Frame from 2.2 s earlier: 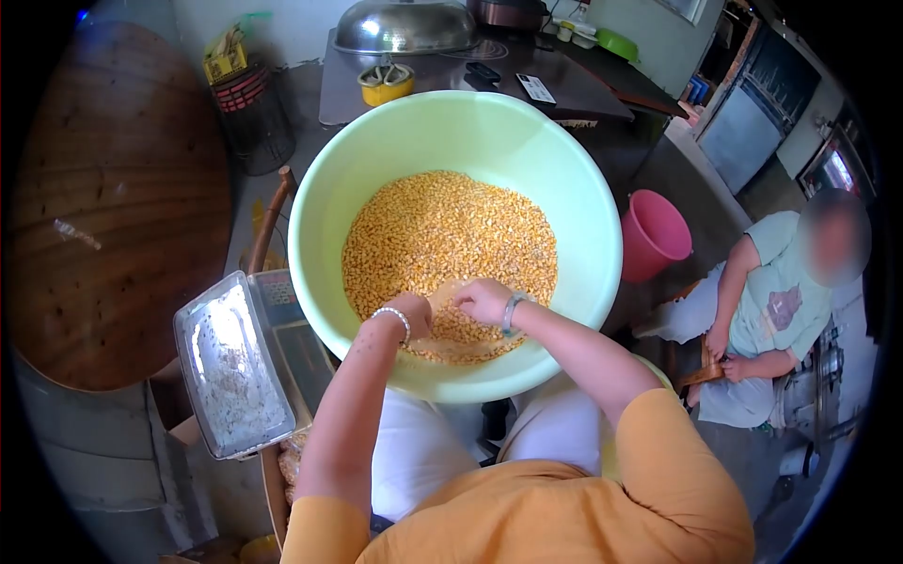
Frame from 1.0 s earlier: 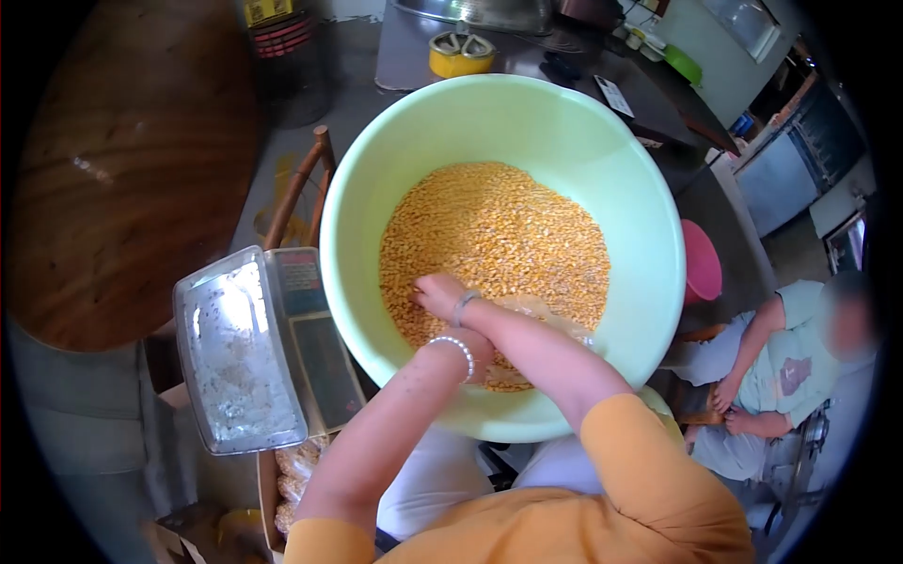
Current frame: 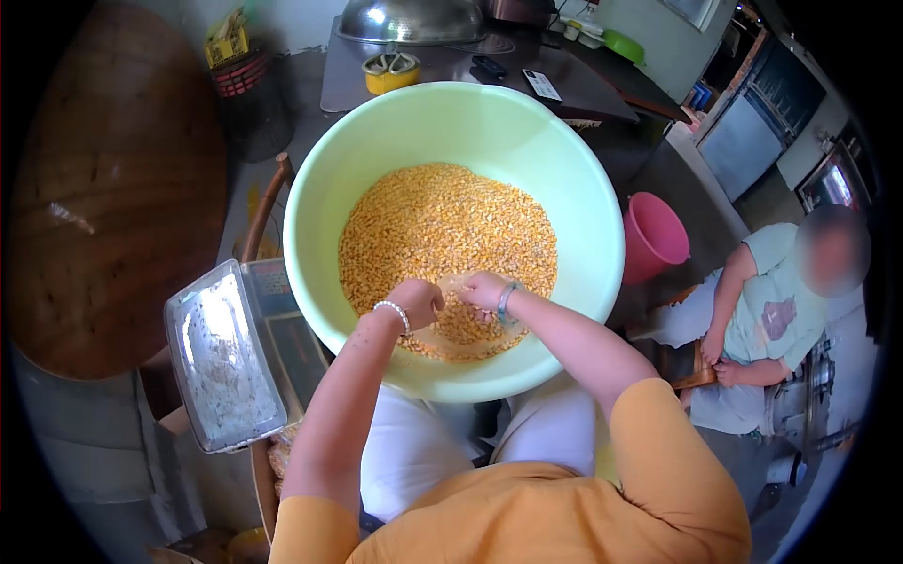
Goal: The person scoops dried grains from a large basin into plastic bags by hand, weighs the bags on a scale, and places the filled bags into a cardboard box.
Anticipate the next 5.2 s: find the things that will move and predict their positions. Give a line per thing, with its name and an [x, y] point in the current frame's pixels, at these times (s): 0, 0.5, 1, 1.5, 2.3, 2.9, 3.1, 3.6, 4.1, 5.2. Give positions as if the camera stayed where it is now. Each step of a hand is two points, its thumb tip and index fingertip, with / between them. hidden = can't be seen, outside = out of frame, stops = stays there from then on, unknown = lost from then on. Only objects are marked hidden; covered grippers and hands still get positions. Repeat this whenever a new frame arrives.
clear plastic bag of corn kernels: [463, 321] [464, 321] [463, 326] [473, 324] [456, 322] [467, 314] [462, 315] [468, 303] [467, 307] [471, 315]
left hand: [431, 315]/[437, 310] [434, 355]/[433, 353] [435, 354]/[427, 349] [436, 357]/[429, 349] [422, 302]/[427, 300] [449, 299]/[423, 267] [437, 314]/[418, 304] [421, 266]/[424, 271] [439, 302]/[434, 295] [440, 338]/[434, 333]
right hand: [457, 297]/[461, 302] [479, 313]/[476, 317] [408, 284]/[413, 272] [391, 281]/[396, 281] [453, 310]/[454, 315] [498, 287]/[502, 277] [497, 297]/[500, 294] [499, 262]/[499, 271] [501, 267]/[495, 271] [370, 298]/[381, 297]

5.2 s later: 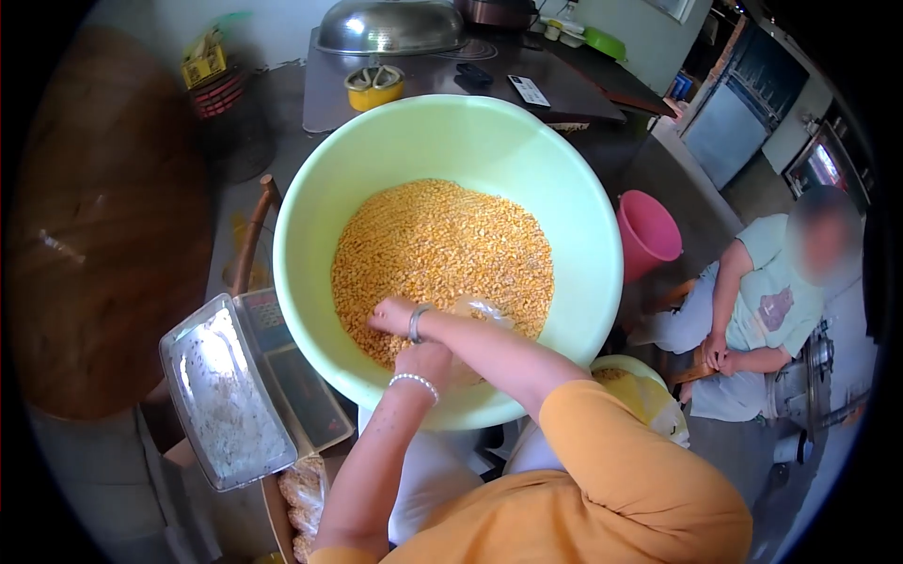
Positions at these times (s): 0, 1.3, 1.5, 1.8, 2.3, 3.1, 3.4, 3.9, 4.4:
clear plastic bag of corn kernels: [473, 338] [452, 335] [452, 331] [463, 313] [317, 316] [227, 432] [233, 421] [233, 410] [229, 424]
left hand: [443, 365]/[436, 359] [425, 336]/[416, 339] [423, 334]/[418, 335] [431, 316]/[425, 320] [227, 328]/[228, 314] [194, 470]/[177, 457] [200, 447]/[195, 434] [262, 386]/[249, 374] [272, 471]/[254, 464]
right hand: [368, 326]/[378, 323] [480, 302]/[483, 284] [475, 294]/[475, 296] [510, 257]/[504, 266] [317, 254]/[308, 274] [225, 394]/[205, 381] [268, 426]/[245, 419] [357, 478]/[338, 479] [449, 492]/[436, 495]

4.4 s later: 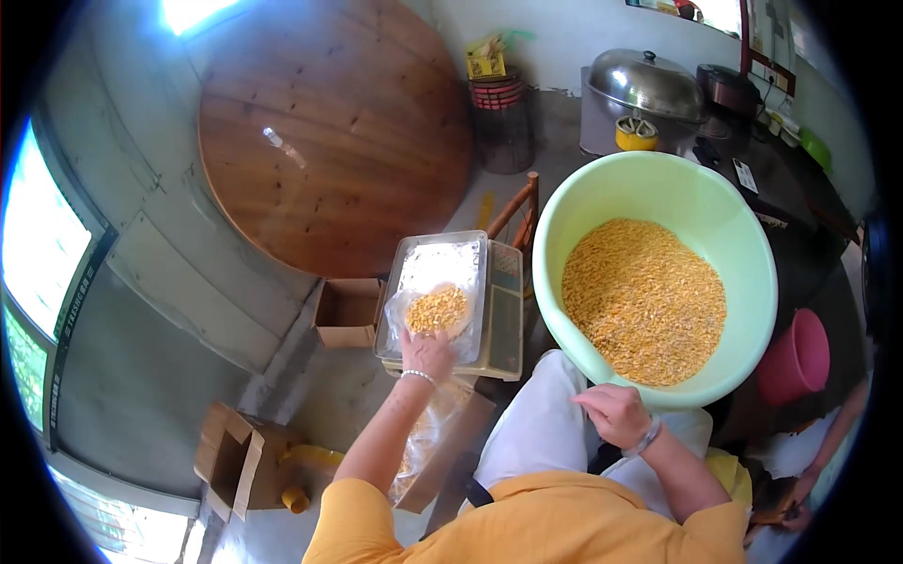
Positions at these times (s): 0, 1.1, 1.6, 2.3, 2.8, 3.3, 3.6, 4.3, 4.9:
left hand: [454, 350]/[442, 340] outside [734, 507]/[746, 503] [608, 358]/[610, 354] [624, 368]/[612, 356] [621, 358]/[607, 347] [651, 311]/[641, 326] [625, 290]/[636, 307] [421, 290]/[430, 296]
right hand: [589, 406]/[581, 401] [673, 364]/[672, 366] [670, 367]/[668, 370] [666, 367]/[667, 373] [666, 374]/[666, 378] [670, 377]/[670, 379] [668, 380]/[668, 382] [669, 366]/[668, 368] [666, 367]/[666, 368]

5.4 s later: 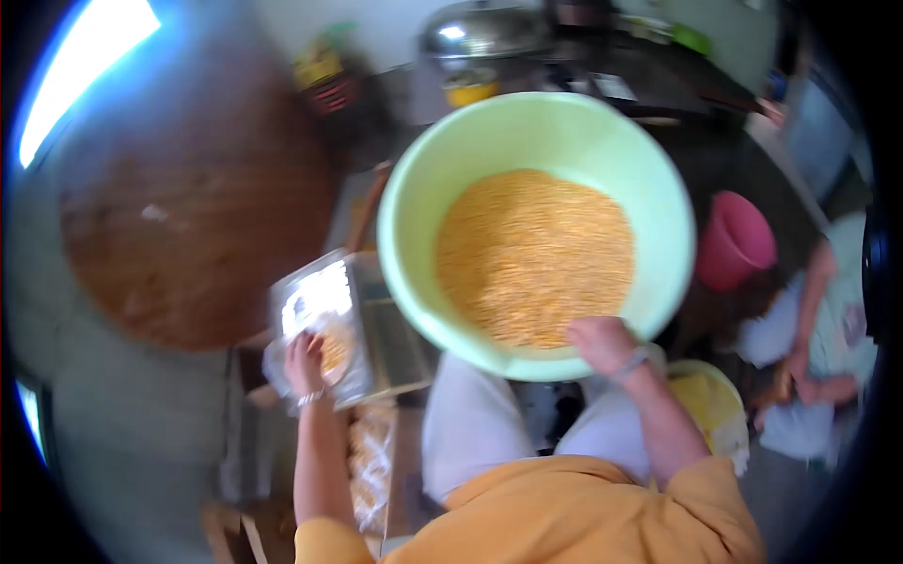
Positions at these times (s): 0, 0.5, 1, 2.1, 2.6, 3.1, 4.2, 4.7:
clear plastic bag of corn kernels: [325, 354] [325, 354] [325, 354] [318, 354] [329, 357] [323, 351] [511, 281] [530, 314]
left hand: [301, 336]/[304, 332] [535, 337]/[531, 341] [532, 340]/[530, 344] [288, 375]/[268, 377] [306, 328]/[310, 334] [336, 309]/[324, 311] [496, 256]/[494, 259] [539, 281]/[538, 281]
right hand: [572, 335]/[577, 338] [576, 333]/[577, 336] [576, 334]/[579, 335] [570, 334]/[572, 329] [571, 333]/[574, 330] [572, 334]/[573, 328] [588, 319]/[585, 310] [538, 316]/[530, 285]

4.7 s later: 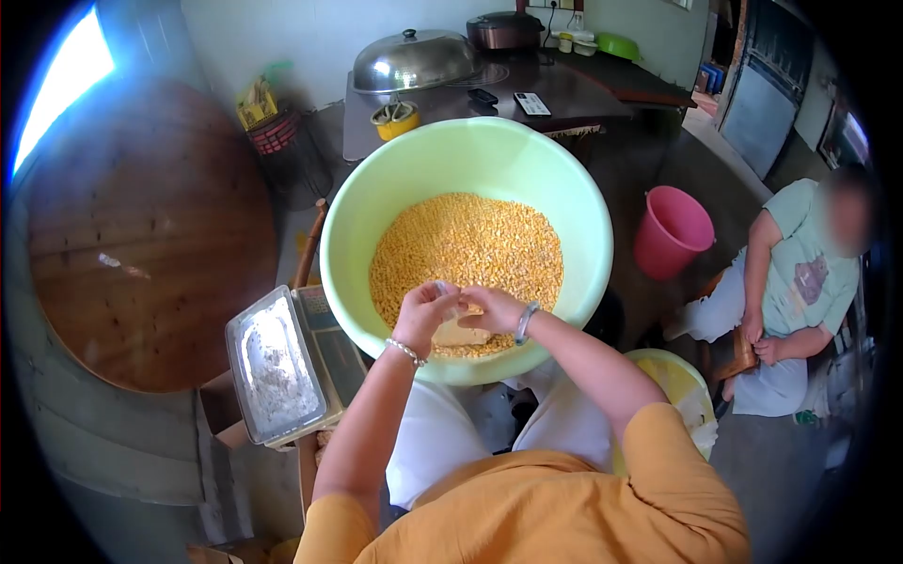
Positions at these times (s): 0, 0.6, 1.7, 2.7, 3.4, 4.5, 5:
clear plastic bag of corn kernels: [459, 326] [458, 323] [472, 313] [464, 321] [463, 320] [461, 314] [456, 315]
left hand: [455, 293]/[456, 293] [460, 285]/[459, 286] [465, 289]/[458, 265] [464, 302]/[473, 292] [431, 296]/[435, 293] [461, 292]/[461, 274] [466, 293]/[462, 294]
right hand: [463, 326]/[453, 299] [453, 303]/[453, 307] [466, 273]/[468, 291] [469, 291]/[464, 295] [472, 295]/[481, 300] [461, 284]/[466, 294] [477, 297]/[473, 296]

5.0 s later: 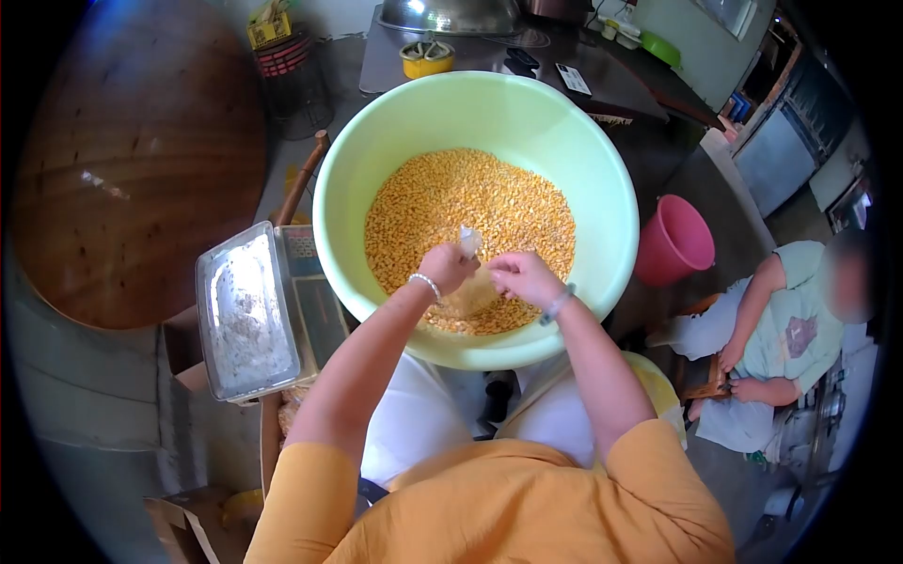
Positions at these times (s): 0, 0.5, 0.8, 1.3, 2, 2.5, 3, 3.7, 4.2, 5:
clear plastic bag of corn kernels: [466, 289] [467, 282] [456, 269] [254, 341] [279, 468] [298, 410] [297, 408] [300, 407] [299, 408] [309, 403]
left hand: [477, 264]/[470, 264] [471, 262]/[465, 265] [457, 239]/[458, 243] [229, 301]/[234, 297] [252, 453]/[252, 452] [280, 412]/[280, 414] [304, 429]/[306, 423] [323, 438]/[323, 427] [318, 435]/[315, 436] [327, 416]/[328, 412]
right hand: [493, 273]/[487, 271] [540, 303]/[539, 305] [541, 304]/[541, 305] [533, 308]/[535, 306] [534, 308]/[535, 304] [533, 310]/[535, 307] [532, 309]/[535, 306] [533, 308]/[536, 307] [654, 325]/[646, 324] [619, 421]/[633, 407]

